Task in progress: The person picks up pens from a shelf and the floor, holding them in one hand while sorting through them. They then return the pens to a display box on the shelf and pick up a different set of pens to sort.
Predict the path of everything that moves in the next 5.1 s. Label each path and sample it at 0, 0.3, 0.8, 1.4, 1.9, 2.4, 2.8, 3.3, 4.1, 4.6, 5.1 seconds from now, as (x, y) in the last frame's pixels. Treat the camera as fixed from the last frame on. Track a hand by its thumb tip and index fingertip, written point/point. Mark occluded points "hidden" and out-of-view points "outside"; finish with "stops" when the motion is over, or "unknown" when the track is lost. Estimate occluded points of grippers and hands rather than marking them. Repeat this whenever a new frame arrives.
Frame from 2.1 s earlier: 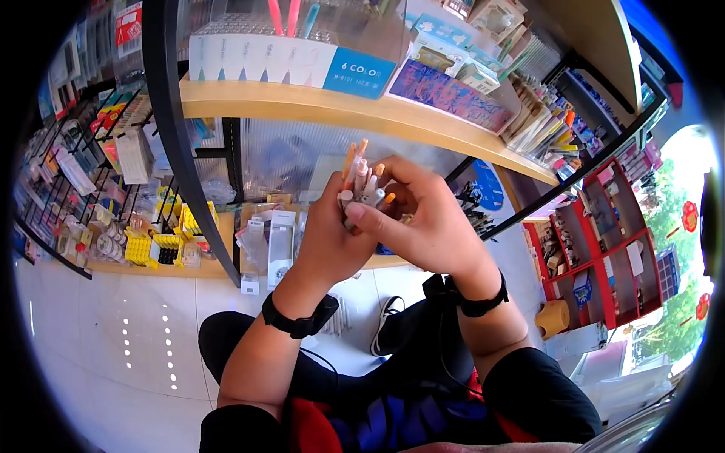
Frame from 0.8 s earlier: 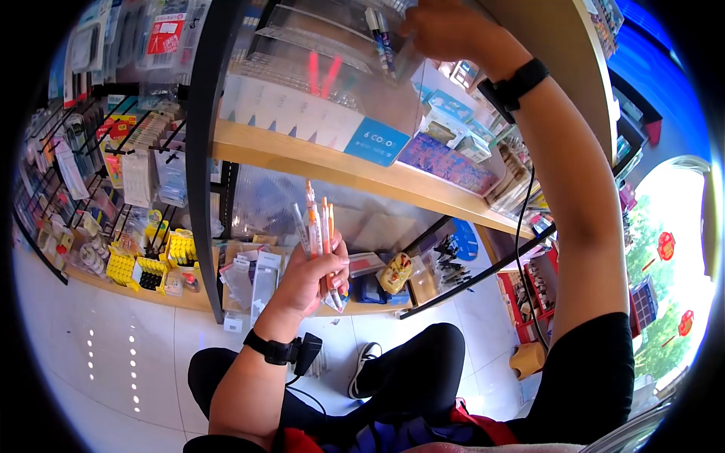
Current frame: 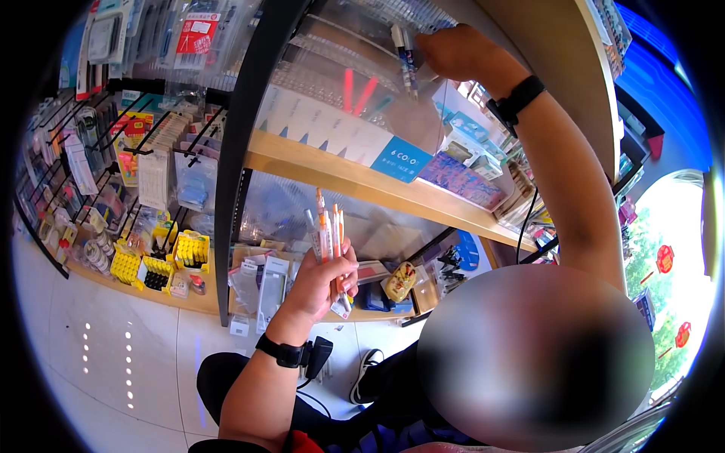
bunch of assorted pens: (330, 247) (328, 245) (329, 243) (325, 242) (325, 242) (323, 242) (331, 243) (351, 261) (368, 288) (383, 288) (384, 288)
small bunch of blue and white pens: (406, 57) (406, 57) (406, 57) (406, 57) (408, 71) (414, 70) (441, 45) (544, 128) (392, 289) (392, 288) hidden
left hand: (352, 260)/(344, 251) (351, 260)/(344, 251) (350, 257)/(344, 248) (349, 258)/(338, 249) (349, 258)/(340, 248) (347, 257)/(337, 248) (353, 258)/(342, 253) (369, 263)/(370, 255) (377, 283)/(381, 284) (393, 291)/(394, 296) (392, 303)/(392, 299)
right hand: (428, 49)/(433, 49) (427, 52)/(441, 50) (434, 52)/(438, 47) (389, 35)/(406, 55) (383, 41)/(418, 58) (404, 40)/(425, 54) (437, 14)/(450, 31) (570, 88)/(575, 89) (391, 280)/(386, 283) (393, 275)/(383, 271) (406, 280)/(389, 258)

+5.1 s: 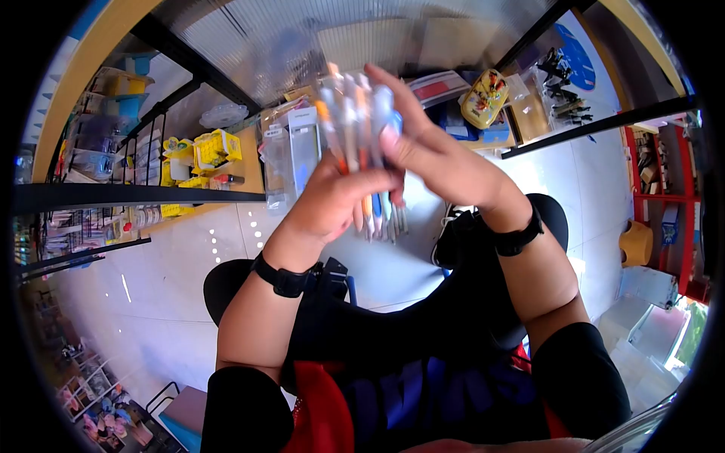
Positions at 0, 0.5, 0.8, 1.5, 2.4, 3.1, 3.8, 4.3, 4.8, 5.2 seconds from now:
bunch of assorted pens: (360, 147) (340, 145) (348, 143) (358, 140) (378, 178) (375, 173) (348, 152) (384, 176) (397, 184) (357, 157)
slim orange pen: hidden hidden hidden hidden (375, 158) (436, 89) (381, 161) (403, 220) (406, 221) (386, 165)
white pen with mint grip: hidden hidden hidden hidden (389, 182) (388, 166) (388, 142) (388, 124) (432, 99) (433, 121)
left hand: (392, 173)/(397, 161) (400, 152)/(394, 137) (408, 154)/(385, 110) (412, 160)/(402, 131) (393, 218)/(417, 193) (392, 204)/(424, 174) (362, 138)/(398, 127) (404, 215)/(421, 192) (412, 227)/(431, 194) (391, 160)/(396, 148)
right hand: (385, 129)/(375, 76) (397, 104)/(352, 119) (401, 108)/(359, 118) (413, 109)/(367, 115) (418, 92)/(356, 98) (466, 55)/(429, 47) (389, 115)/(382, 99) (414, 84)/(358, 108) (466, 54)/(423, 59) (463, 69)/(431, 66)

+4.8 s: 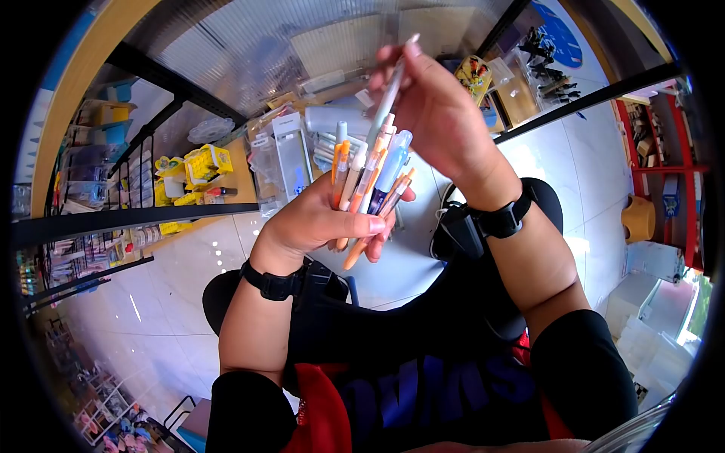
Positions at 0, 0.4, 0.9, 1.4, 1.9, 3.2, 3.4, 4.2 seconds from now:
bunch of assorted pens: (367, 183) (324, 161) (329, 165) (331, 165) (324, 160) (314, 154) (307, 161) (318, 153)
slim orange pen: (379, 220) (354, 166) hidden hidden hidden hidden hidden hidden
white pen with mint grip: (391, 93) (394, 116) (350, 166) (351, 192) hidden hidden hidden hidden
left hand: (383, 226)/(406, 190) (356, 161)/(364, 147) (348, 164)/(369, 159) (363, 172)/(372, 160) (388, 156)/(349, 105) (376, 153)/(352, 116) (370, 146)/(353, 131) (380, 151)/(368, 137)
right hand: (419, 42)/(377, 54) (417, 58)/(385, 60) (346, 128)/(329, 94) (347, 125)/(330, 76) (376, 111)/(343, 128) (383, 115)/(355, 120) (384, 111)/(352, 123) (378, 115)/(350, 125)

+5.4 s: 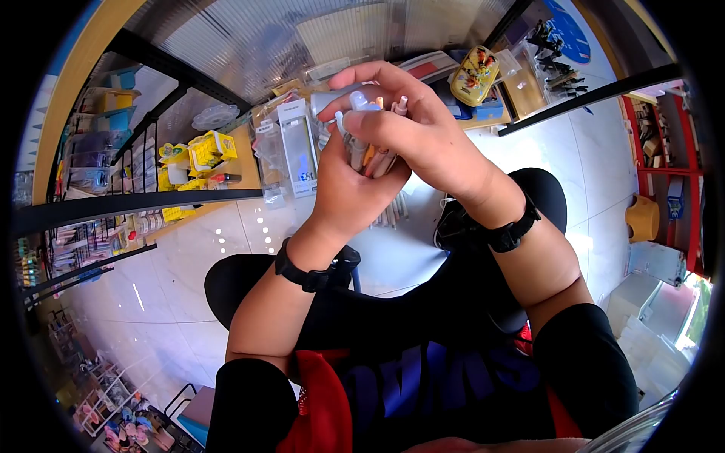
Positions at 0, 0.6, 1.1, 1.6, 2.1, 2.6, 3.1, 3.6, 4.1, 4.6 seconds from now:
bunch of assorted pens: (370, 142) (367, 138) (301, 145) (321, 145) (331, 140) (305, 126) (258, 199) (270, 220) (270, 212) (256, 199)
white printed pen: hidden hidden hidden hidden hidden (359, 248) (359, 248) (333, 235) (311, 225) (294, 240)
left hand: (409, 158)/(382, 107) (407, 161)/(384, 128) (354, 128)/(310, 98) (397, 150)/(346, 91) (404, 161)/(367, 88) (349, 106)/(328, 86) (249, 166)/(250, 158) (251, 184)/(250, 198) (244, 172)/(244, 183) (245, 165)/(247, 173)
right hand: (349, 119)/(337, 86) (355, 128)/(334, 97) (393, 74)/(352, 104) (387, 93)/(356, 110) (389, 95)/(366, 111) (378, 97)/(361, 110) (342, 208)/(341, 216) (362, 247)/(364, 248) (312, 226)/(319, 226) (305, 263)/(331, 243)

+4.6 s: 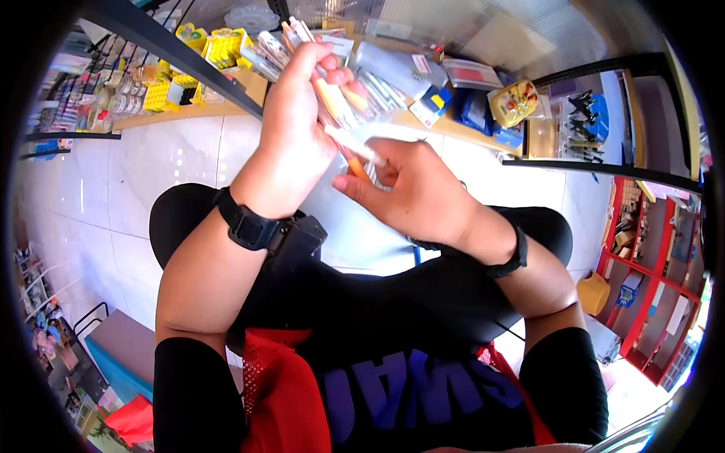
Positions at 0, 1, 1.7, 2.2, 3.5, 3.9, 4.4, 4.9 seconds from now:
bunch of assorted pens: (317, 85) (377, 55) (383, 83) (401, 88) (386, 72) (381, 73) (379, 65) (386, 63)
white printed pen: (356, 147) (430, 90) (461, 23) (459, 38) hidden hidden hidden hidden
left hand: (333, 40)/(325, 50) (408, 40)/(407, 61) (393, 66)/(401, 68) (409, 71)/(431, 77) (408, 42)/(421, 31) (408, 37)/(423, 24) (400, 30)/(417, 20) (411, 55)/(422, 49)
right hand: (342, 184)/(374, 176) (424, 112)/(419, 131) (455, 67)/(443, 67) (444, 72)/(434, 77) unknown

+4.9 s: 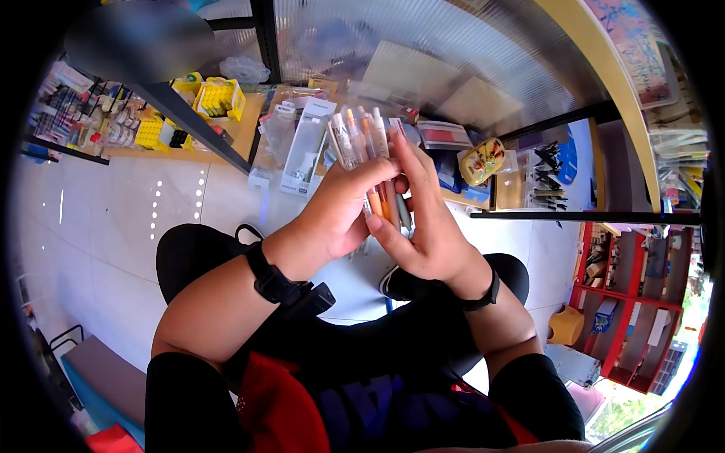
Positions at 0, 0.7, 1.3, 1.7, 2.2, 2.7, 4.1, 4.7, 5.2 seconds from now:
bunch of assorted pens: (369, 164) (385, 180) (382, 174) (429, 139) (319, 20) (124, 11) hidden hidden hidden
white pen with peach grip: hidden (401, 184) (402, 160) (402, 126) (397, 19) outside hidden hidden hidden
left hand: (390, 156)/(399, 146) (413, 166)/(419, 150) (406, 158)/(410, 146) (461, 124)/(458, 132) outside unknown
right hand: (373, 221)/(401, 131) (433, 179)/(440, 135) (633, 391)/(625, 413) (595, 279)/(629, 233) unknown

